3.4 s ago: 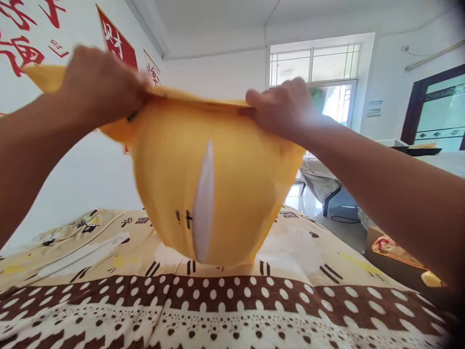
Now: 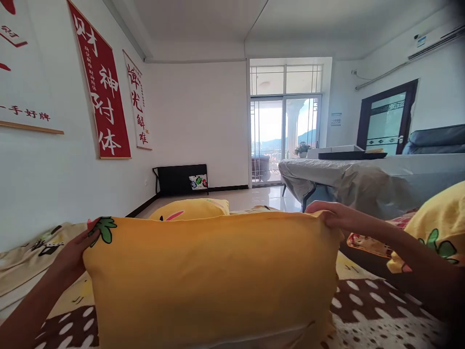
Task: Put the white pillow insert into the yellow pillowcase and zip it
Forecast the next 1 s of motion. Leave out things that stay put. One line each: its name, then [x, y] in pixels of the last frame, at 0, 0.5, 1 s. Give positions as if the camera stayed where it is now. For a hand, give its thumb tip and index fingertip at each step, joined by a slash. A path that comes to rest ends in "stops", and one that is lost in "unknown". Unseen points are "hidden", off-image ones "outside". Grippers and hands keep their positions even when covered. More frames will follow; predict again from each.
yellow pillowcase with white pillow insert: [214, 281] [203, 282] [218, 281]
right hand: [322, 219]/[312, 215] [293, 219]/[296, 217] [347, 227]/[348, 226]

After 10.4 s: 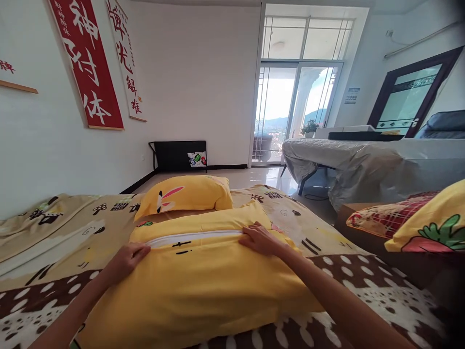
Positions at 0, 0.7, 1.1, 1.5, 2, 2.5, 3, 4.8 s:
yellow pillowcase with white pillow insert: [203, 276] [226, 267] [234, 259] [219, 256] [197, 279] [205, 284] [209, 289] [199, 265]
left hand: [151, 246]/[142, 259] [196, 225]/[192, 234] [241, 226]/[235, 231] [187, 210]/[179, 225] [162, 232]/[147, 236] [143, 252]/[143, 255] [179, 224]/[176, 230] unknown
right hand: [242, 238]/[248, 239] [270, 228]/[280, 240] [268, 227]/[274, 229] [267, 208]/[270, 215] [245, 211]/[256, 222] [252, 241]/[248, 240] [239, 224]/[240, 233] [244, 239]/[247, 249]

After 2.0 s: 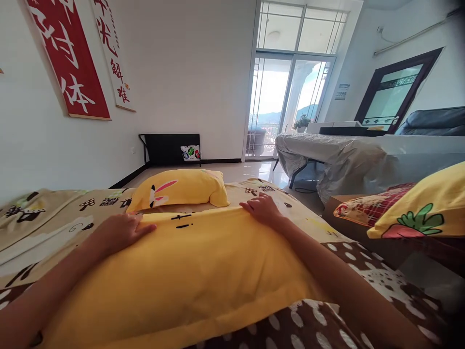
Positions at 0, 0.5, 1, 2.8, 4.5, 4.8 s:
yellow pillowcase with white pillow insert: [193, 271] [200, 275] [205, 280] [194, 258] [194, 264] [190, 263]
left hand: [156, 227]/[139, 231] [136, 248]/[136, 250] [173, 218]/[171, 225] unknown
right hand: [240, 203]/[251, 214] [246, 232]/[243, 231] [234, 216]/[235, 225] [239, 231]/[242, 240] [284, 245]/[284, 259] [288, 257]/[285, 265]

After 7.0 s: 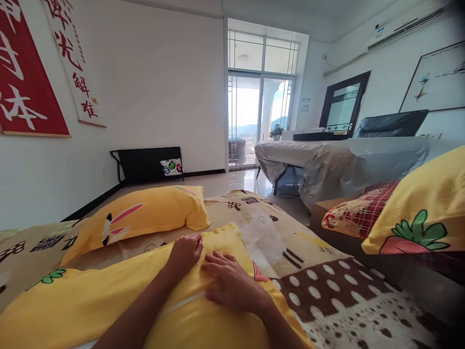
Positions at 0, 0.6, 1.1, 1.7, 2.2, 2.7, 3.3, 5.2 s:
yellow pillowcase with white pillow insert: [160, 301] [162, 318] [147, 341] [175, 345] [180, 324] [176, 330] [173, 298] outside
left hand: [202, 241]/[202, 248] [132, 305]/[152, 286] outside/[26, 314] outside [254, 313]/[259, 293] [251, 288]/[244, 281] [242, 261]/[243, 259] unknown
right hand: [211, 291]/[198, 273] [224, 280]/[218, 273] [209, 276]/[208, 269] [241, 259]/[237, 258] [252, 251]/[245, 252] [247, 245]/[237, 234] [227, 241]/[221, 237] [229, 232]/[221, 228]

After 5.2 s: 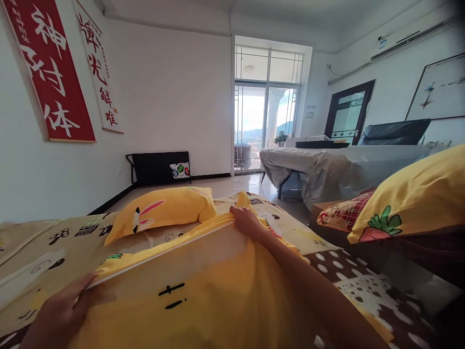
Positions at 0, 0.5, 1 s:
yellow pillowcase with white pillow insert: [200, 286] [174, 294] [182, 276]
right hand: [239, 219]/[232, 217] [217, 222]/[212, 221] [213, 229]/[207, 226]

